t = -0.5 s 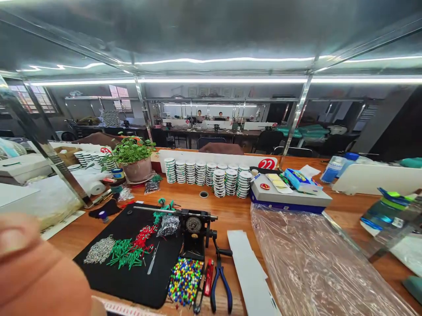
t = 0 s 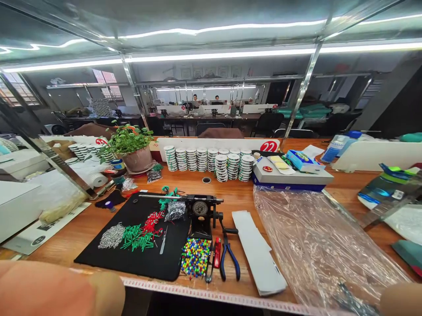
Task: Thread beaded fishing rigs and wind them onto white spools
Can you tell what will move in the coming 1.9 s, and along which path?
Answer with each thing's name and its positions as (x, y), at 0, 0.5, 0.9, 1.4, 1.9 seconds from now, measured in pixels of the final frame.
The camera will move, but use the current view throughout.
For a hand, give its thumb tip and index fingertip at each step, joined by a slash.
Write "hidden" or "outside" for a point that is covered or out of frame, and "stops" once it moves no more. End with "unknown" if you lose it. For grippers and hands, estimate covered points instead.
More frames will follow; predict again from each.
round green sticker: hidden hidden (262, 246) (253, 245) (254, 259)

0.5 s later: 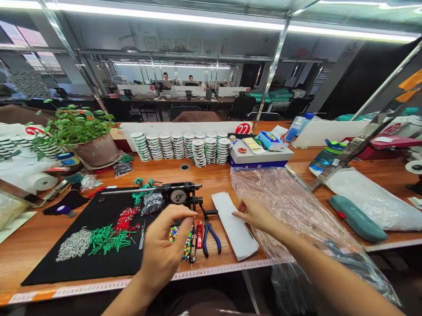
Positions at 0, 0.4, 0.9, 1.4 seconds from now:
round green sticker: hidden (237, 225) (230, 226) (231, 238)
left hand: (196, 220)/(200, 219) (217, 219)/(231, 236) (230, 227)/(221, 230) (224, 219)/(221, 227)
right hand: (234, 212)/(240, 210) (250, 226)/(246, 231) (234, 228)/(234, 224) (234, 241)/(234, 235)

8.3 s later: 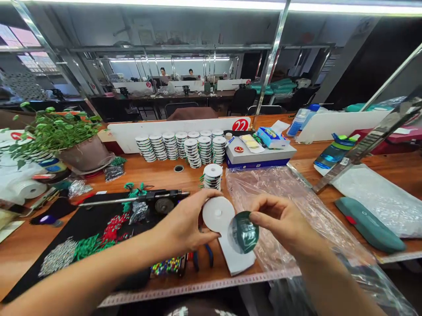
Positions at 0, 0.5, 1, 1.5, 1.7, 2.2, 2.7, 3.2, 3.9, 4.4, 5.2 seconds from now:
round green sticker: (243, 233) (223, 255) (225, 271) (223, 270) (222, 269) (221, 271) (221, 272) (219, 267) (209, 260) stops
white spool: (218, 215) (220, 253) (221, 269) (220, 270) (220, 269) (219, 268) (220, 272) (218, 268) (209, 261) stops
left hand: (219, 230)/(224, 197) (227, 286)/(233, 239) (224, 308)/(235, 256) (222, 310)/(234, 258) (225, 305)/(233, 254) (223, 292)/(232, 256) (221, 315)/(230, 257) (221, 276)/(226, 253) (217, 286)/(216, 242) (212, 285)/(214, 241) (211, 286)/(215, 242)
right hand: (248, 214)/(250, 216) (223, 241)/(224, 242) (223, 253)/(225, 255) (224, 252)/(224, 255) (223, 252)/(224, 257) (225, 255)/(223, 262) (222, 257)/(221, 262) (223, 247)/(220, 247) (221, 254)/(215, 252) (214, 253)/(215, 257) (215, 250)/(214, 254)

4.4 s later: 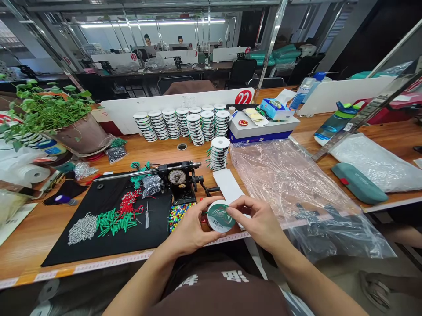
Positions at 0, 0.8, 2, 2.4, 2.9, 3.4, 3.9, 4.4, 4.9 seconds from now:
round green sticker: (221, 216) (220, 215) (206, 229) (189, 241) (172, 250) (181, 235) (198, 229) (204, 225) (207, 224)
white spool: (221, 217) (220, 216) (206, 230) (189, 242) (172, 251) (181, 236) (198, 229) (204, 225) (207, 225)
left hand: (226, 233)/(225, 202) (225, 234)/(225, 202) (212, 216)/(206, 217) (154, 232)/(158, 228) (139, 215)/(146, 211) (146, 236)/(151, 227) (166, 230)/(171, 218) (169, 228)/(170, 216) (169, 225)/(169, 215)
right hand: (226, 209)/(227, 212) (227, 206)/(226, 210) (208, 231)/(209, 218) (190, 238)/(193, 229) (173, 247)/(179, 238) (181, 231)/(188, 222) (198, 226)/(204, 217) (206, 222)/(210, 214) (209, 222)/(214, 214)

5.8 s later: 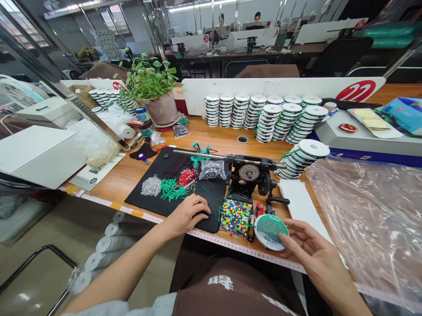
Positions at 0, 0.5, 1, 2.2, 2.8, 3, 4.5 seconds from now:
round green sticker: (272, 232) (273, 233) (277, 234) (279, 235) (278, 235) (280, 237) (288, 241)
white spool: (272, 233) (273, 234) (277, 235) (279, 236) (278, 236) (280, 238) (288, 242)
left hand: (207, 214)/(210, 214) (222, 211)/(222, 211) (221, 212)/(225, 212) (230, 221)/(232, 222) (204, 210)/(211, 208) (208, 228)/(217, 217) (182, 252)/(179, 256)
right hand: (279, 232)/(280, 222) (282, 234)/(282, 224) (286, 235)/(285, 225) (289, 236)/(288, 226) (287, 235)/(286, 226) (289, 238)/(288, 227) (298, 243)/(296, 232)

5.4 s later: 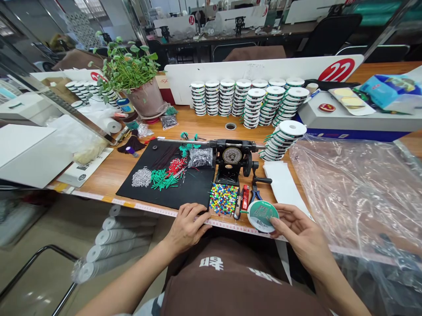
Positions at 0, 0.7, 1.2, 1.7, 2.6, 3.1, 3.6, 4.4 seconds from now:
round green sticker: (263, 216) (265, 218) (261, 222) (259, 225) (264, 228) (261, 231) (255, 231) (256, 236)
white spool: (263, 217) (265, 219) (260, 223) (258, 226) (264, 229) (261, 232) (256, 232) (256, 237)
left hand: (210, 223)/(211, 216) (184, 236)/(189, 229) (201, 231)/(202, 221) (201, 237)/(196, 214) (185, 231)/(176, 209) (201, 223)/(189, 216) (170, 242)/(176, 235) (216, 214)/(203, 208)
right hand: (270, 215)/(270, 207) (273, 219)/(273, 210) (267, 221)/(268, 212) (266, 225)/(267, 215) (271, 229)/(272, 217) (268, 230)/(268, 219) (261, 232)/(262, 220) (265, 236)/(261, 223)

